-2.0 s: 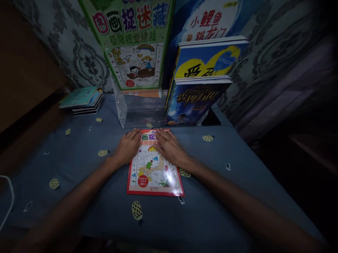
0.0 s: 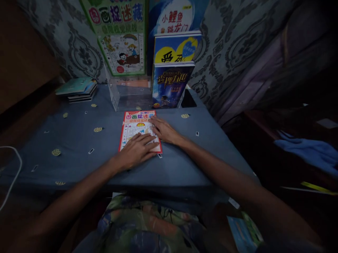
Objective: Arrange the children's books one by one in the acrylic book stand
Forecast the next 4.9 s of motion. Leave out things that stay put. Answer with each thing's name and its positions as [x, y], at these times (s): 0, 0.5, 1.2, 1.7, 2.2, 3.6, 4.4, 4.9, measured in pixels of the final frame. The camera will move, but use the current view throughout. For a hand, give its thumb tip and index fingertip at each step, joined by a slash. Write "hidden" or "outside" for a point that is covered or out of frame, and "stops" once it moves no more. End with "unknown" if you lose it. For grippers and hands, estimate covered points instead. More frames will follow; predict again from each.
left hand: [155, 152]/[158, 144] [149, 154]/[154, 146] [131, 154]/[134, 144] [131, 155]/[134, 145] [124, 159]/[126, 152] [134, 164]/[140, 155] [134, 164]/[139, 155] [131, 145]/[135, 137]
right hand: [151, 127]/[147, 121] [154, 155]/[151, 139] [153, 154]/[150, 140] [154, 154]/[151, 140] [154, 153]/[150, 141] [146, 168]/[140, 153] [147, 167]/[141, 153] [142, 149]/[135, 140]

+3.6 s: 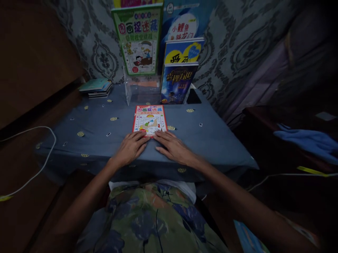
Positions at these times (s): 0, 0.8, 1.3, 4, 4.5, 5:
red hidden-picture book: [150, 120] [150, 120] [150, 120] [153, 118] [151, 112] [146, 98]
left hand: [146, 144]/[150, 138] [145, 144]/[150, 138] [143, 130]/[146, 125] [143, 96]/[146, 104] [140, 91]/[147, 101] [128, 70]/[133, 85]
right hand: [155, 148]/[150, 137] [156, 148]/[151, 138] [152, 133]/[146, 127] [158, 117]/[157, 110] [160, 105]/[156, 110] [157, 94]/[154, 99]

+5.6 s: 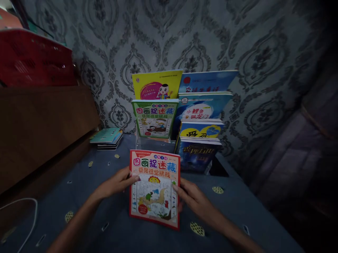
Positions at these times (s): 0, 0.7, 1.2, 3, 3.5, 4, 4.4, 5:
red hidden-picture book: [155, 188] [156, 116] [157, 114] [155, 119] stops
left hand: [140, 177]/[142, 175] [139, 115]/[138, 109] [141, 114]/[141, 109] [139, 120]/[138, 115] [138, 120]/[140, 117] [138, 121]/[139, 118] [138, 121]/[139, 116] [139, 121]/[140, 114]
right hand: [170, 184]/[163, 183] [175, 118]/[169, 116] [176, 116]/[171, 113] [169, 124]/[174, 105] unknown

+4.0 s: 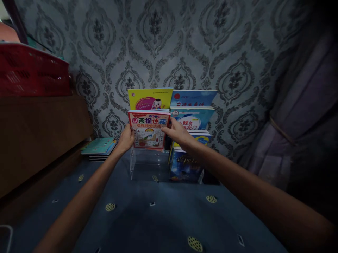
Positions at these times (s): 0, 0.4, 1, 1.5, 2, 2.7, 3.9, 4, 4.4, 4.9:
teal paperback book: [98, 146] [98, 146] [98, 146] [98, 146] [98, 146] [99, 145] [100, 152] [100, 155] [101, 175] [111, 216]
left hand: [133, 131]/[134, 128] [133, 131]/[134, 127] [134, 131]/[135, 125] [133, 131]/[135, 126] [131, 136]/[133, 128] [99, 156]/[101, 148] [100, 163]/[103, 157] [100, 167]/[104, 160] [100, 190]/[105, 183] [118, 242]/[121, 224]

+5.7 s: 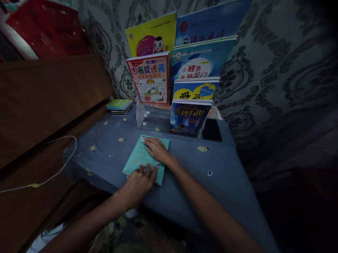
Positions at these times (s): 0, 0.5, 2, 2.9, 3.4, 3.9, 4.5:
teal paperback book: [147, 159] [156, 160] stops
left hand: [145, 179]/[156, 169] [156, 168]/[162, 162] [151, 143]/[156, 139] [167, 148]/[172, 145] [167, 148]/[173, 145] [166, 156]/[173, 156] [160, 187]/[170, 186]
right hand: [146, 147]/[142, 144] [161, 147]/[159, 140] [167, 146]/[167, 139] [183, 135]/[179, 132] [180, 136]/[176, 133] [172, 143]/[169, 140] [170, 146]/[167, 142]

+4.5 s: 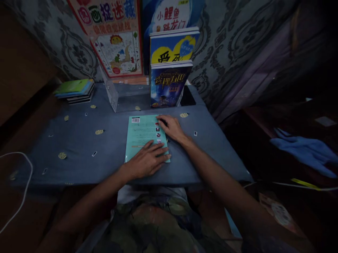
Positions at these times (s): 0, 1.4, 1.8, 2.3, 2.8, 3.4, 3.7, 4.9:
teal paperback book: [147, 138] [147, 138] [148, 137] [145, 131] stops
left hand: [164, 163]/[171, 158] [130, 128]/[135, 122] [150, 121]/[152, 115] [167, 139]/[164, 127] [167, 135]/[163, 134] [144, 132]/[144, 127] [138, 139]/[137, 130] [136, 144]/[138, 136]
right hand: [158, 121]/[153, 118] [158, 164]/[149, 152] [144, 177]/[135, 164] [170, 148]/[162, 148] [187, 131]/[182, 124] [177, 136]/[170, 130] [174, 130]/[166, 124] [152, 160]/[146, 153]

